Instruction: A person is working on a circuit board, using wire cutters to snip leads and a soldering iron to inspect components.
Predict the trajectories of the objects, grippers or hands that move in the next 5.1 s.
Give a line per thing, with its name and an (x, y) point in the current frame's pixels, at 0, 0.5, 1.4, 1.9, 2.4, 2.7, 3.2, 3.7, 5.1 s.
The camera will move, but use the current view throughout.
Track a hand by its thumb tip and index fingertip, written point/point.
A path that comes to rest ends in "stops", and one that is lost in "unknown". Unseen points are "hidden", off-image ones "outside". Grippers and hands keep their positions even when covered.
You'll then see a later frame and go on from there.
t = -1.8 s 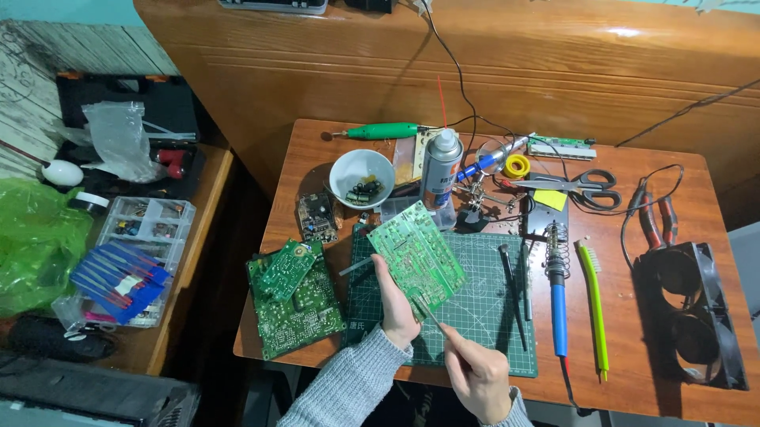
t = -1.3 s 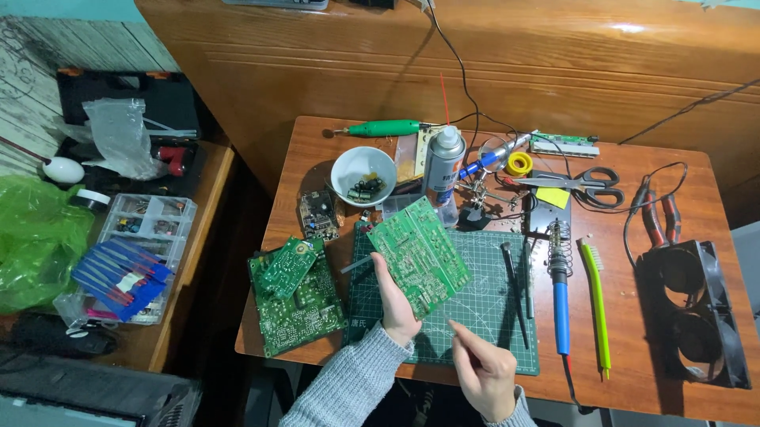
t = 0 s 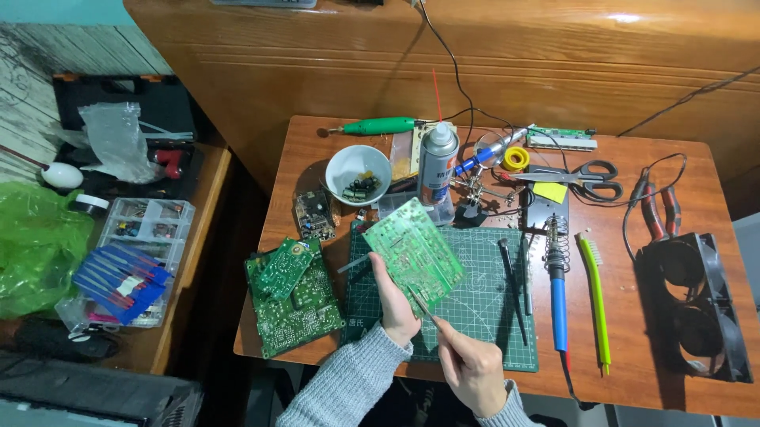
red-handled needle file: (431, 317) (431, 315) (427, 315) (428, 315) (427, 316) (426, 313) (437, 318) (448, 319) (433, 319)

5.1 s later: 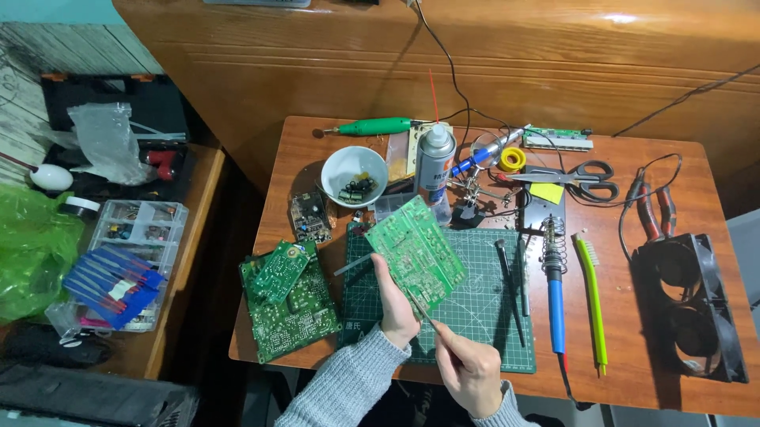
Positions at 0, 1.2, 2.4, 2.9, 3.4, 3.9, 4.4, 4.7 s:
red-handled needle file: (431, 321) (477, 272) (480, 285) (479, 278) stops
left hand: (372, 261)/(375, 256) (435, 285)/(444, 294) (436, 296)/(409, 327) (437, 290)/(443, 309) (436, 293)/(423, 326) (435, 292)/(445, 303) (435, 293)/(413, 326) (435, 293)/(408, 325)
right hand: (440, 338)/(436, 319) (466, 279)/(462, 290) (450, 289)/(467, 293) (453, 288)/(467, 287) (451, 289)/(470, 287) (449, 289)/(470, 285) (450, 290)/(460, 278) (449, 290)/(456, 272)

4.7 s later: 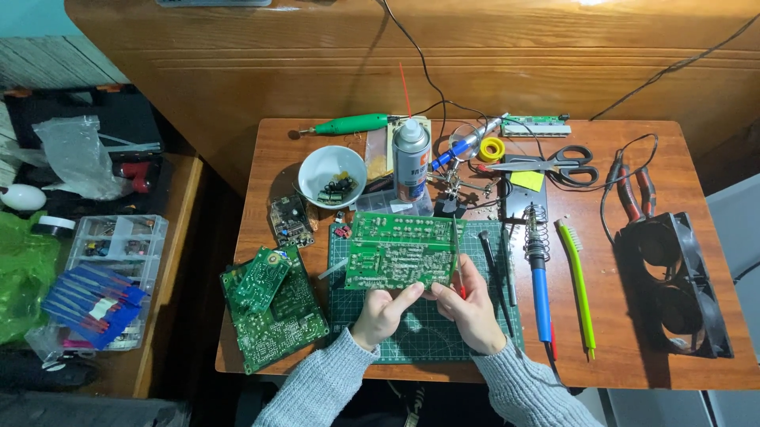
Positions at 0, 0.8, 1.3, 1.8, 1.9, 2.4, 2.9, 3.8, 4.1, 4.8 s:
green rectangular circuit board: (401, 251) (397, 249) (386, 245) (384, 243) (383, 243) (381, 242) (389, 246) (406, 263) (406, 264) (386, 247)
red-handled needle file: (458, 274) (456, 265) (440, 273) (436, 281) (436, 280) (439, 282) (450, 290) (449, 339) (449, 339) (465, 287)
left hand: (420, 290)/(395, 324) (416, 286)/(397, 319) (409, 279)/(389, 314) (407, 278)/(412, 303) (408, 279)/(387, 315) (405, 279)/(383, 314) (416, 287)/(412, 304) (422, 303)/(424, 294) (422, 304)/(424, 296) (408, 282)/(380, 312)
right hand: (433, 285)/(440, 267) (446, 280)/(450, 277) (453, 286)/(441, 271) (454, 290)/(446, 275) (454, 289)/(445, 275) (458, 287)/(447, 275) (452, 291)/(449, 283) (440, 298)/(439, 294) (436, 300)/(434, 292) (462, 286)/(464, 312)

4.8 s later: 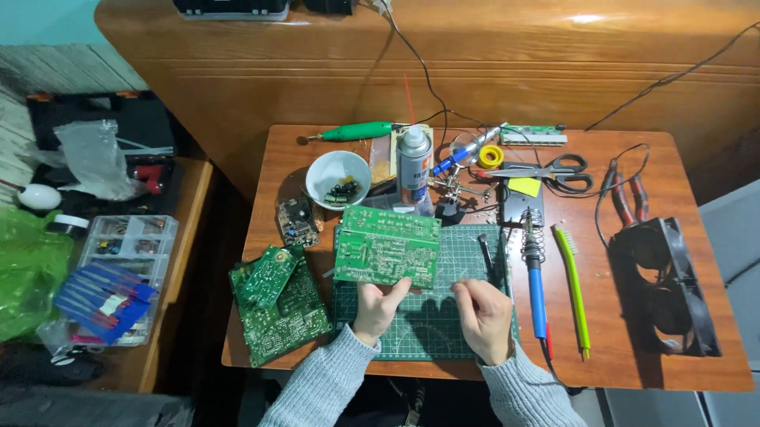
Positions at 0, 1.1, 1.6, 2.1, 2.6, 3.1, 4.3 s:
red-handled needle file: (463, 285) (438, 278) (442, 275) (438, 275) (440, 276) (443, 273) (445, 272)
left hand: (409, 281)/(381, 308) (415, 276)/(403, 299) (427, 287)/(422, 283) (425, 286)/(419, 278) (422, 284)/(420, 287) stops
right hand: (460, 284)/(462, 309) (445, 278)/(446, 282) (450, 277)/(446, 275) (444, 278)/(442, 273) (446, 277)/(446, 272) (449, 276)/(448, 269) (453, 272)/(452, 268)

